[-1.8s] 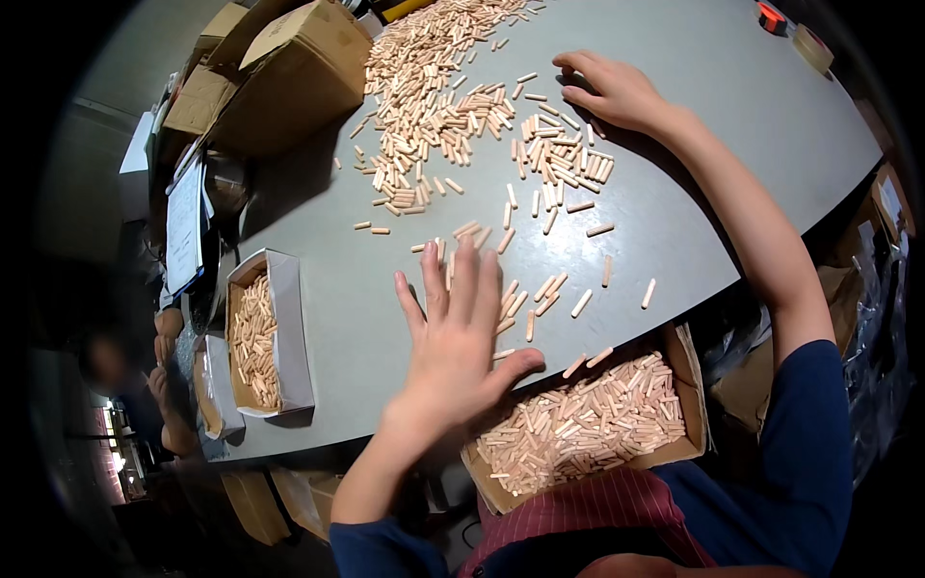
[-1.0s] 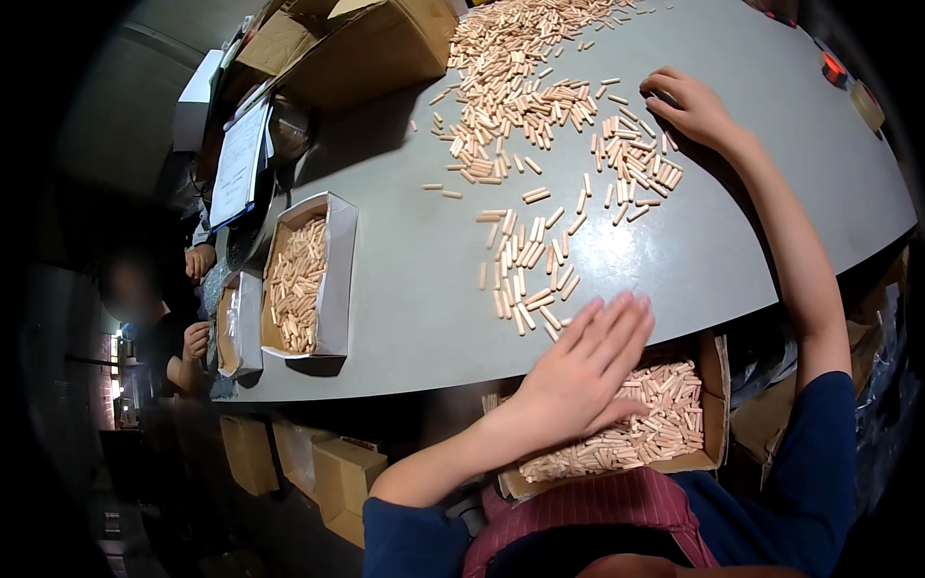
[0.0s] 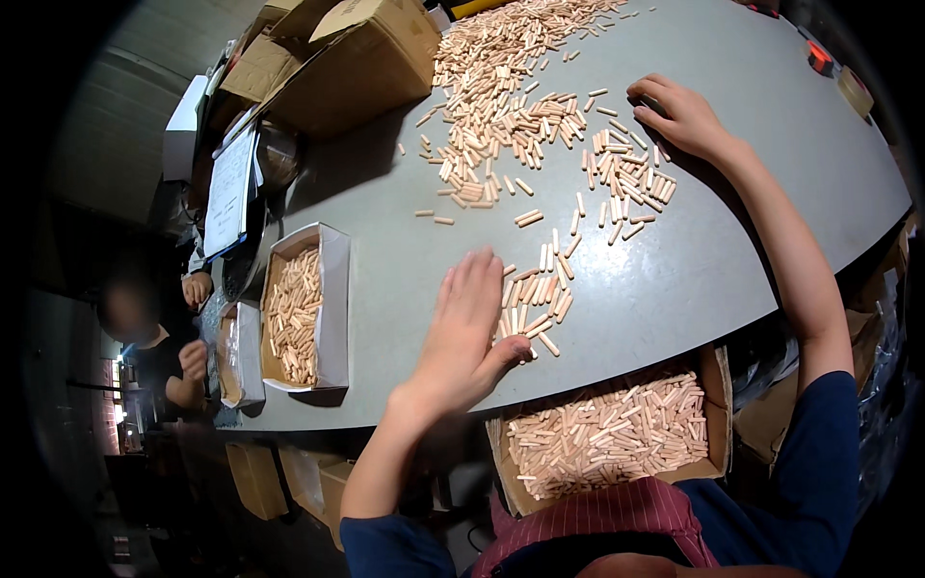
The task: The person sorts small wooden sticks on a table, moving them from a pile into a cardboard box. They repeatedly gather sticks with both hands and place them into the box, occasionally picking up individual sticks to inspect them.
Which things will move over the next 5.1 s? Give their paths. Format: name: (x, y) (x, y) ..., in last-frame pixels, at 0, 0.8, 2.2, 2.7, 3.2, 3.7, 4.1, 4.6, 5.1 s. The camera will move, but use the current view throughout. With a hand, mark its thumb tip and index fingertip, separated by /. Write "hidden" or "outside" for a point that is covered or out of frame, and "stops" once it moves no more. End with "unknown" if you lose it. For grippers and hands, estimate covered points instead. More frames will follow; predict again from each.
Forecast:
bunch of small wooden sticks: (532, 296) (527, 312) (527, 312) (527, 312) (561, 295) (558, 313) stops
small wooden stick: hidden hidden hidden hidden hidden (590, 265) (585, 260) (575, 281) hidden
left hand: (527, 338)/(499, 261) (431, 268)/(447, 237) (465, 306)/(463, 299) (311, 314)/(294, 294) (576, 337)/(552, 257) (566, 277)/(582, 256) (575, 263)/(574, 261) (564, 279)/(566, 270) (379, 330)/(372, 301)

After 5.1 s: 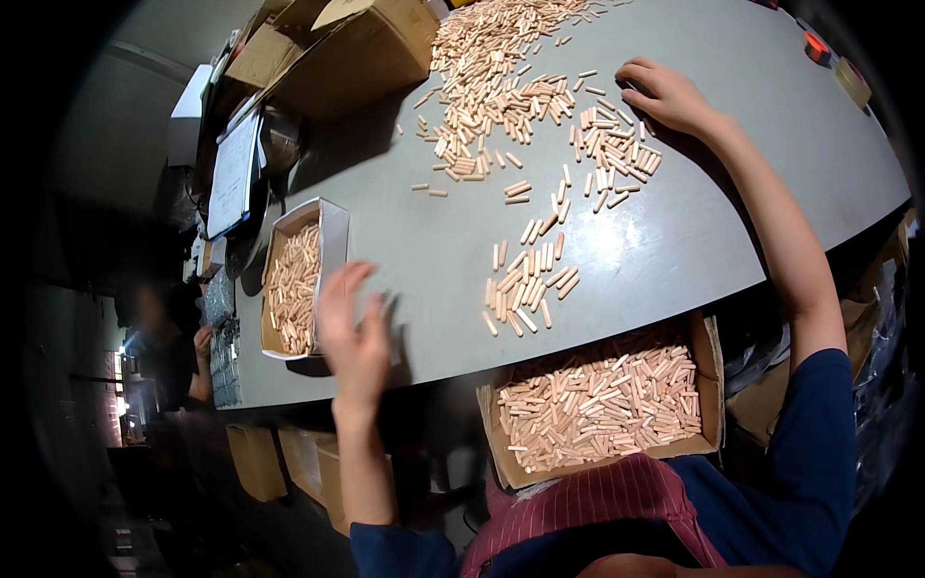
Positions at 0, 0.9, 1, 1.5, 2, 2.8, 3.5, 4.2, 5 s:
bunch of small wooden sticks: (528, 282) (549, 312) (549, 312) (549, 312) (574, 332) hidden hidden hidden hidden
heap of small wooden sticks: (488, 121) (488, 121) (488, 121) (488, 121) (488, 121) (488, 121) (496, 120) (557, 190) (577, 196)
left hand: (373, 297)/(367, 269) (510, 343)/(507, 259) (445, 289)/(445, 246) (481, 292)/(488, 245) (524, 338)/(564, 303) (597, 379)/(628, 356) (493, 99)/(498, 78) (541, 203)/(561, 164) (584, 174)/(600, 168)

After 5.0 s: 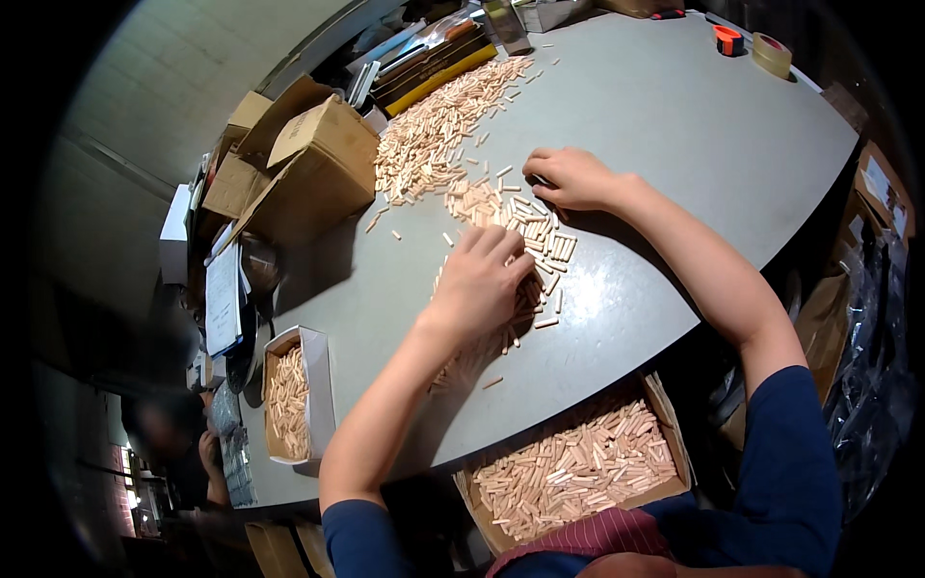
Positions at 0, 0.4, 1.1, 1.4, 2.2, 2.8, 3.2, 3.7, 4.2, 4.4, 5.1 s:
heap of small wooden sticks: (506, 296) (506, 296) (472, 306) stops
small wooden stick: hidden hidden hidden hidden hidden hidden hidden hidden hidden (490, 343) (478, 306)
left hand: (509, 274)/(522, 265) (268, 372)/(266, 370) (480, 342)/(447, 289) (521, 390)/(490, 320) (513, 359)/(497, 321) (510, 345)/(504, 332) (448, 298)/(445, 292) (473, 306)/(468, 301) (495, 363)/(472, 347) (493, 354)/(478, 342) (473, 315)/(477, 305)
right hand: (538, 186)/(532, 176) (535, 189)/(529, 176) (533, 186)/(525, 156) (535, 190)/(527, 163) (537, 192)/(531, 170) (534, 193)/(530, 176) (510, 192)/(503, 178) (479, 294)/(498, 302) (493, 278)/(501, 270) (493, 274)/(502, 268) (485, 293)/(481, 293)

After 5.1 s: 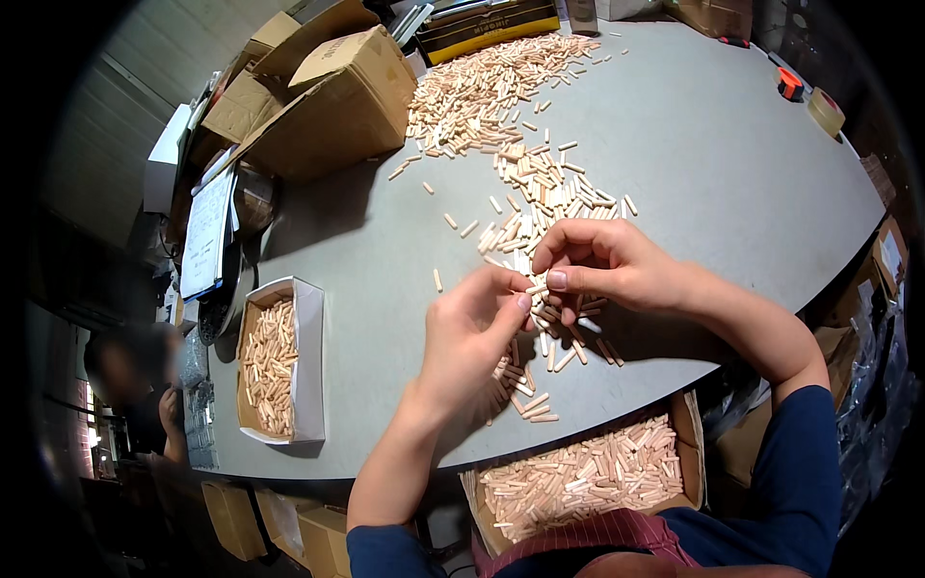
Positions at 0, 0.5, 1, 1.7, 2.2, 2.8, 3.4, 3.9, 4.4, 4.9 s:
small wooden stick: (536, 290) (539, 290) (539, 296) (541, 296) (479, 268) hidden hidden hidden hidden hidden
small wooden stick: hidden hidden hidden hidden hidden hidden hidden hidden (486, 391) (342, 359)
left hand: (528, 300)/(531, 289) (537, 300)/(540, 291) (537, 298)/(540, 296) (534, 294)/(532, 303) (462, 262)/(473, 269) (259, 377)/(260, 375) (247, 386)/(253, 367) (487, 386)/(480, 371) (490, 397)/(478, 386) (323, 361)/(321, 362)
right hand: (553, 279)/(541, 277) (552, 295)/(531, 277) (553, 300)/(532, 278) (567, 308)/(554, 301) (563, 238)/(558, 227) (600, 154)/(596, 150) (600, 152)/(594, 148) stops

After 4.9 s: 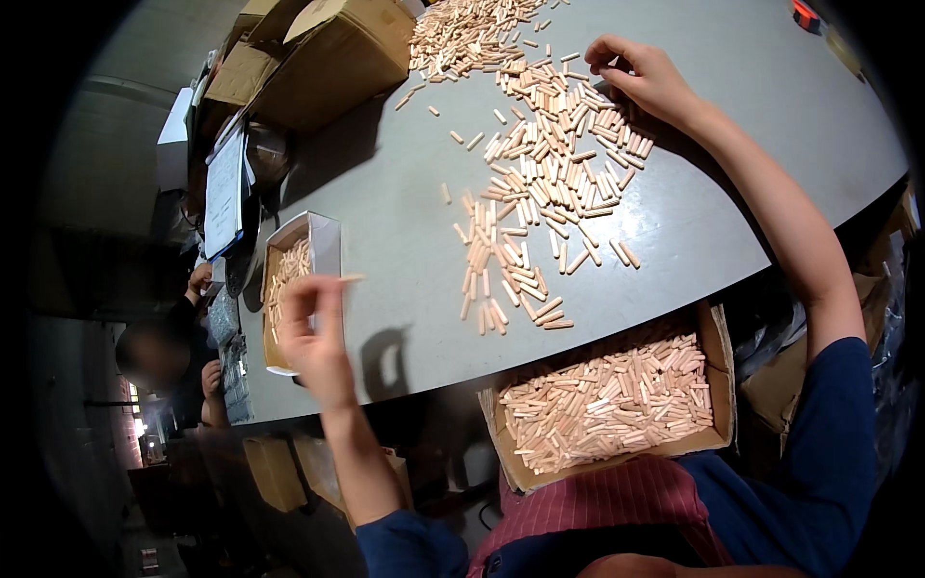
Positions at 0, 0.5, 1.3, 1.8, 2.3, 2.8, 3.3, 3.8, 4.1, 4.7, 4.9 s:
heap of small wooden sticks: (535, 217) (535, 217) (535, 217) (535, 231) (542, 200) (535, 208) (562, 233) (568, 251) (568, 251) (567, 250) (577, 249)
left hand: (332, 282)/(331, 284) (493, 305)/(444, 243) (432, 297)/(403, 252) (561, 360)/(504, 251) (574, 431)/(576, 325) (498, 238)/(454, 181) (576, 279)/(546, 193) (503, 333)/(450, 252) (512, 341)/(461, 259) (561, 311)/(527, 211) (586, 329)/(569, 217)
right hand: (599, 68)/(591, 59) (603, 64)/(594, 49) (589, 55)/(582, 44) (595, 61)/(587, 47) (593, 65)/(585, 58) (584, 51)/(578, 40) (580, 58)/(575, 58) (592, 55)/(583, 43) (590, 61)/(583, 49) stops

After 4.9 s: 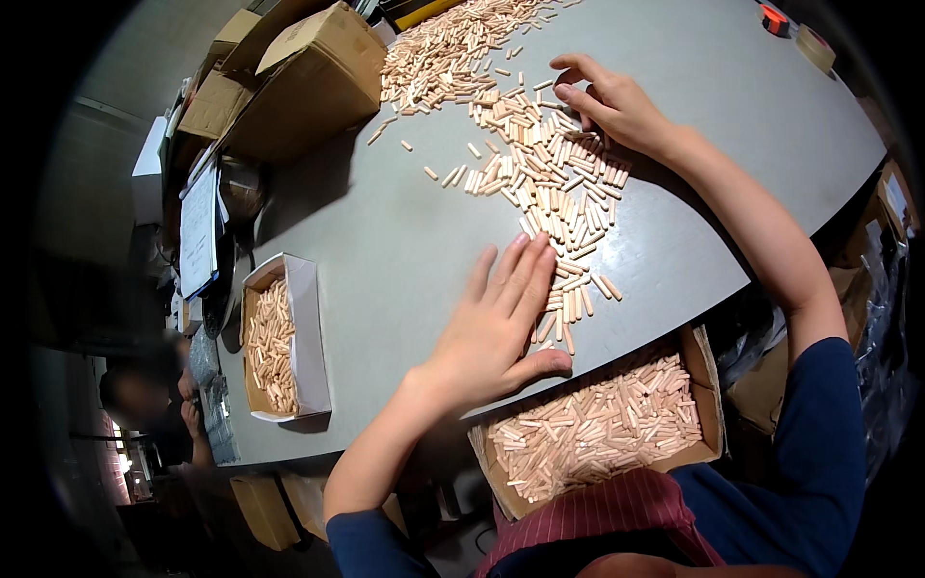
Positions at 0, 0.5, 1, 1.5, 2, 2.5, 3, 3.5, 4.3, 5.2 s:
bunch of small wooden sticks: hidden (546, 229) (549, 230) (555, 271) (564, 271) (599, 271) stops
left hand: (570, 361)/(548, 252) (561, 503)/(593, 399) (559, 285)/(540, 193) (566, 342)/(552, 249) (639, 472)/(610, 128) (728, 345)/(466, 107) (718, 329)/(459, 123) (795, 250)/(457, 118) (694, 322)/(540, 83) (517, 400)/(473, 282)
right hand: (560, 90)/(555, 70) (554, 97)/(549, 91) (549, 98)/(542, 76) (549, 102)/(544, 94) (556, 100)/(550, 83) (540, 105)/(531, 77) (553, 101)/(549, 75) (565, 101)/(559, 71) (548, 97)/(542, 74) (544, 101)/(539, 81)

